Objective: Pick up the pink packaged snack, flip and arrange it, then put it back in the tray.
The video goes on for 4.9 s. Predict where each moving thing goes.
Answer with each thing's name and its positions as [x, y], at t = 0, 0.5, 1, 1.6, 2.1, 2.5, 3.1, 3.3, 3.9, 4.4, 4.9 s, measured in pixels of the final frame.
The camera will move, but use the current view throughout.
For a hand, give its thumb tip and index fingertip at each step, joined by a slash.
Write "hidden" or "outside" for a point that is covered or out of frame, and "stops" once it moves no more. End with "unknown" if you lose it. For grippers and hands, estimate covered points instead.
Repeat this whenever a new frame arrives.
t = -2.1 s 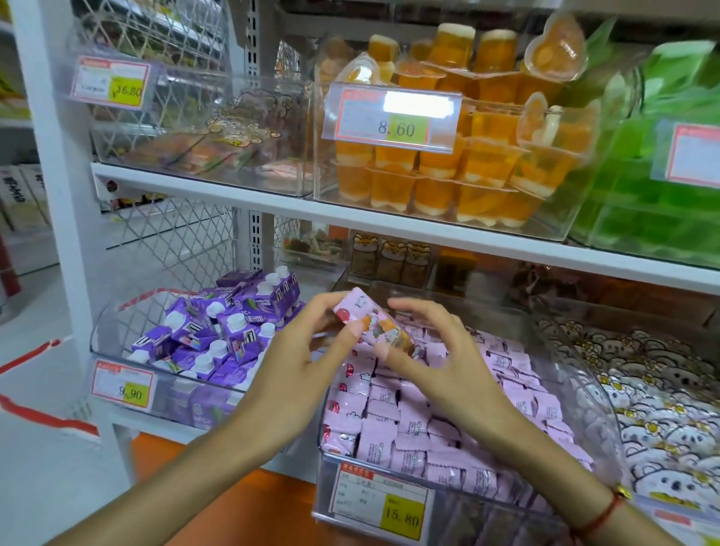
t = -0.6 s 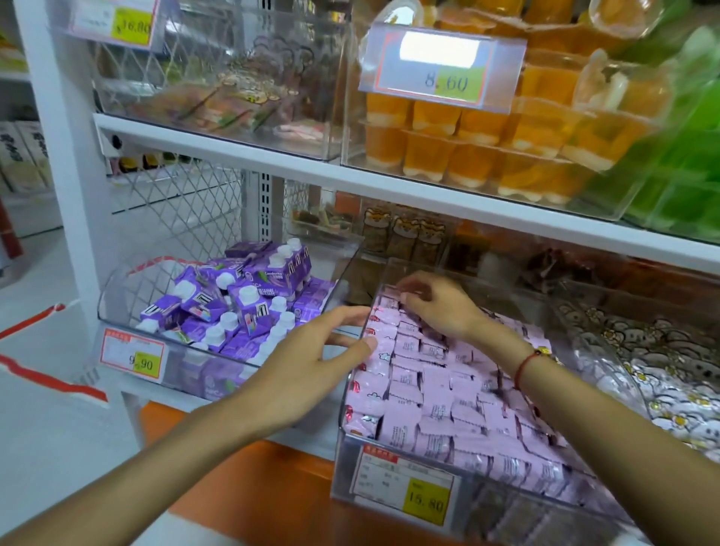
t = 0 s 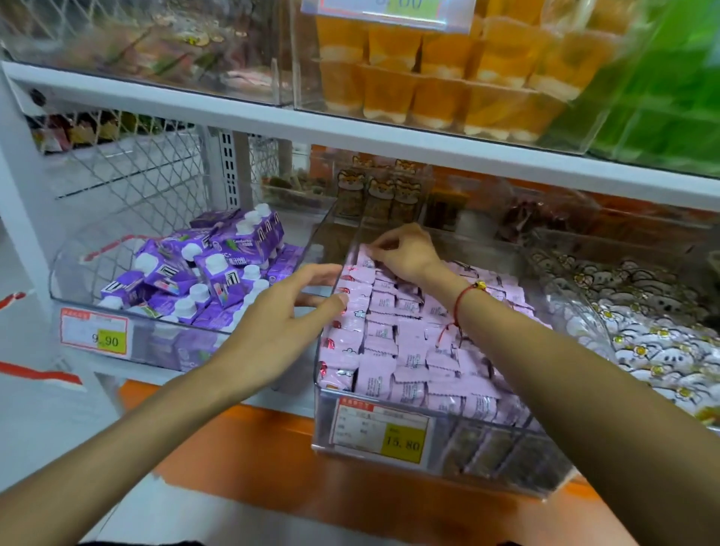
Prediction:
pink snack packet: hidden [415, 244] [422, 284] [427, 271] [451, 230] [369, 251] [364, 260] [364, 260] [364, 260] hidden hidden
pink snack packet: hidden hidden hidden hidden hidden hidden hidden hidden [426, 234] [401, 262] [395, 296]
left hand: [346, 294]/[351, 265] [346, 282]/[335, 258] [376, 298]/[390, 258] [374, 264]/[359, 236] [359, 284]/[349, 271] [353, 288]/[352, 275] [355, 286]/[347, 272] [349, 289]/[347, 271] [379, 282]/[346, 226] [384, 275]/[388, 241] [347, 247]/[354, 234]
right hand: [369, 245]/[368, 251] [453, 209]/[450, 213] [438, 249]/[424, 251] [403, 280]/[413, 254] [430, 237]/[464, 216] [369, 260]/[371, 244] [376, 237]/[368, 237] [376, 248]/[368, 244] [467, 222]/[458, 219] [419, 269]/[442, 225] [386, 309]/[399, 281]

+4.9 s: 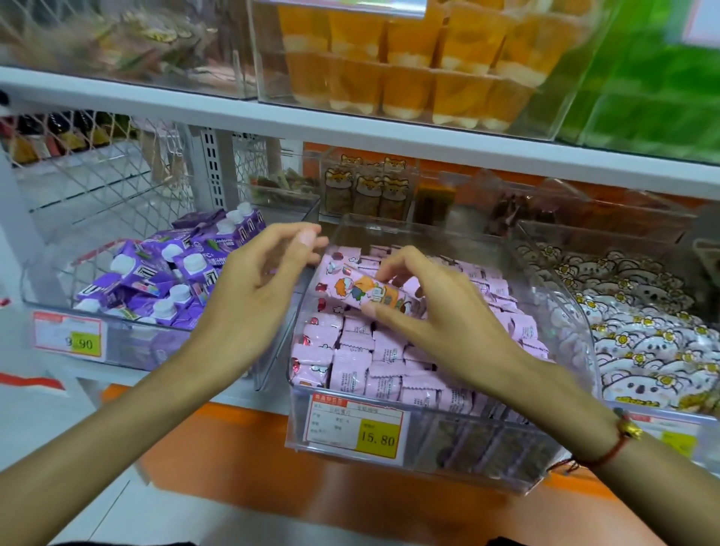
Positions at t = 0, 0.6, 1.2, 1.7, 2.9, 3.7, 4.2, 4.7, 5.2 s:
pink snack packet: [366, 289] [363, 219] [343, 255] [349, 250] [349, 250] [349, 250] [349, 250] hidden hidden
pink snack packet: [350, 370] [350, 370] [350, 370] [350, 370] [350, 370] [352, 351] [359, 343] [396, 315] [384, 295]
left hand: [317, 241]/[326, 229] [317, 274]/[330, 258] [318, 272]/[330, 261] [324, 290]/[333, 278] [373, 372]/[365, 363] [377, 320]/[376, 318] [338, 380]/[324, 378] [369, 346]/[405, 290] [360, 281]/[367, 252]
right hand: [361, 304]/[374, 276] [352, 227]/[366, 213] [357, 251]/[350, 250] [330, 274]/[336, 258] [396, 376]/[379, 328] [362, 368]/[370, 315] [345, 353]/[372, 330] [434, 278]/[406, 297] [385, 327]/[389, 306]

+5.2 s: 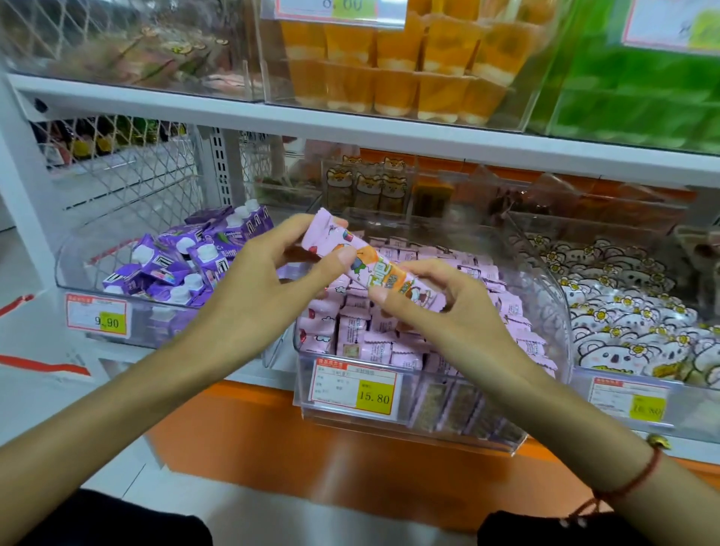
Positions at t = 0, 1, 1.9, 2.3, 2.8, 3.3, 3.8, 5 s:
pink snack packet: [374, 265] [354, 335] [348, 341] stops
pink snack packet: hidden hidden [357, 320] [353, 319] [326, 226] [375, 260] [383, 256] [353, 317]
left hand: [352, 251]/[359, 229] [369, 338]/[376, 306] [367, 319]/[372, 305] [364, 298]/[362, 298] [282, 169]/[298, 181] [354, 249]/[360, 211] [368, 245]/[356, 246] [362, 314]/[378, 297]
right hand: [375, 293]/[380, 278] [371, 349]/[374, 344] [367, 362]/[346, 325] [367, 349]/[346, 327] [384, 298]/[376, 275] [410, 256]/[389, 270] [409, 253]/[403, 241] [383, 323]/[364, 322]

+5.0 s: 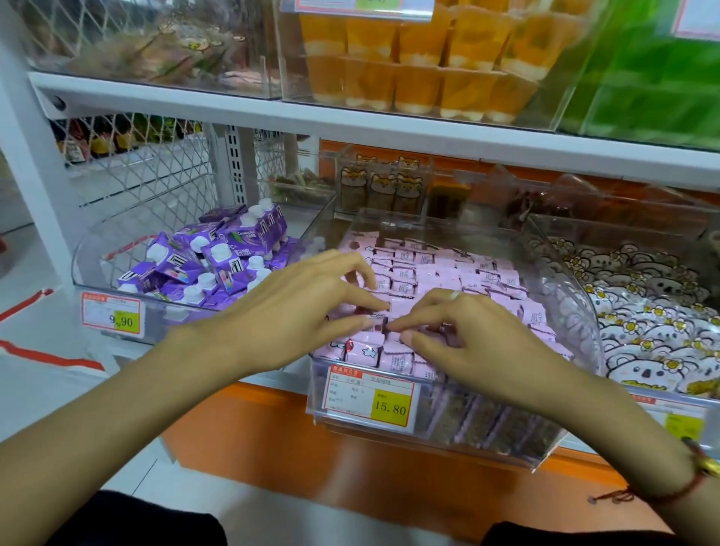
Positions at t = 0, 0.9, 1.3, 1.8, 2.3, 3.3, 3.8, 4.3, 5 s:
pink snack packet: hidden [374, 309] [373, 302] [336, 214] [415, 247] [392, 216] [377, 266] [375, 298] [366, 304]
left hand: [379, 321]/[396, 303] [387, 296]/[392, 285] [384, 269]/[387, 271] [279, 172]/[296, 174] [362, 215]/[372, 201] [404, 259]/[393, 144] [382, 280]/[395, 220] [388, 304]/[399, 276] [381, 278]/[398, 269]
right hand: [401, 329]/[380, 328] [386, 345]/[361, 317] [383, 346]/[359, 321] [394, 315]/[376, 291] [445, 246]/[431, 248] [412, 266]/[431, 234] [402, 322]/[392, 313] [403, 326]/[392, 314] [403, 308]/[389, 308]

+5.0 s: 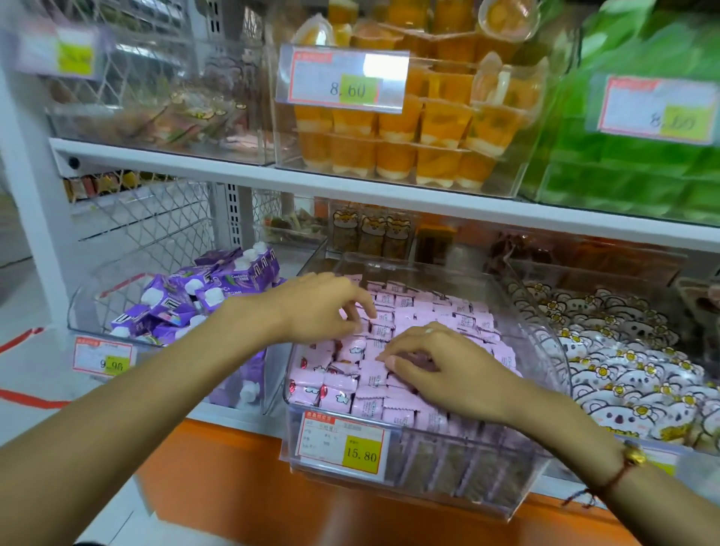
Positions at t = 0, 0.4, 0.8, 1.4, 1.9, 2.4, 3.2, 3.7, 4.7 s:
pink snack packet: hidden hidden [359, 323] [356, 277] [397, 306] [406, 294] [353, 329] stops
left hand: [364, 326]/[381, 317] [362, 329]/[365, 321] [369, 289]/[365, 291] [302, 249]/[317, 250] [383, 310]/[392, 290] [310, 299]/[299, 271] [315, 315]/[322, 313] [333, 286]/[347, 270] [340, 244]/[344, 244]
right hand: [384, 356]/[371, 355] [371, 355]/[352, 330] [369, 358]/[350, 346] [367, 331]/[396, 265] [413, 291]/[389, 307] [409, 295]/[441, 276] [352, 309]/[343, 313] [377, 316]/[362, 302] [371, 348]/[353, 331]

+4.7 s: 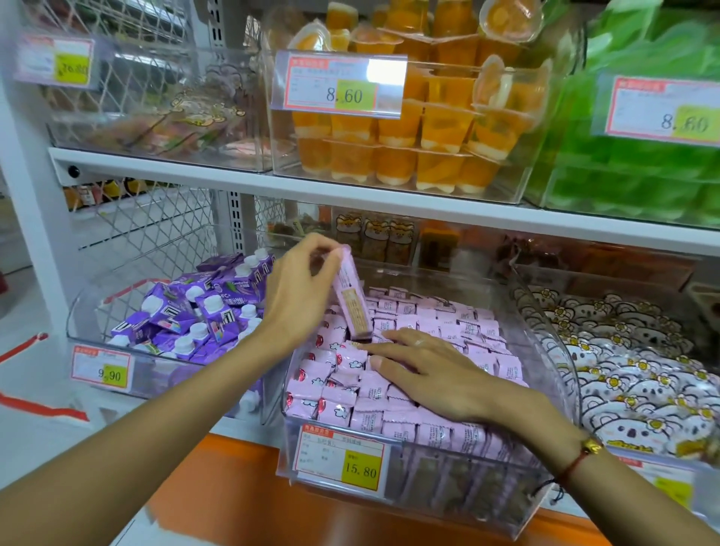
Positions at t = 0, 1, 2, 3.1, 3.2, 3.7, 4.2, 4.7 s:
pink snack packet: [351, 293] [388, 283] [361, 293] [360, 328] stops
pink snack packet: hidden hidden hidden hidden hidden hidden [365, 285] [332, 277]
left hand: [339, 250]/[344, 250] [381, 301]/[383, 275] [364, 296]/[363, 274] [367, 304]/[376, 295] [364, 296]/[375, 289] [367, 319]/[369, 315] [359, 243]/[358, 256] [287, 249]/[296, 252]
right hand: [371, 356]/[353, 339] [392, 299]/[390, 283] [401, 338]/[398, 317] [384, 330]/[373, 317] [375, 330]/[362, 308] [366, 352]/[354, 328] [366, 352]/[355, 325] [389, 303]/[390, 271]

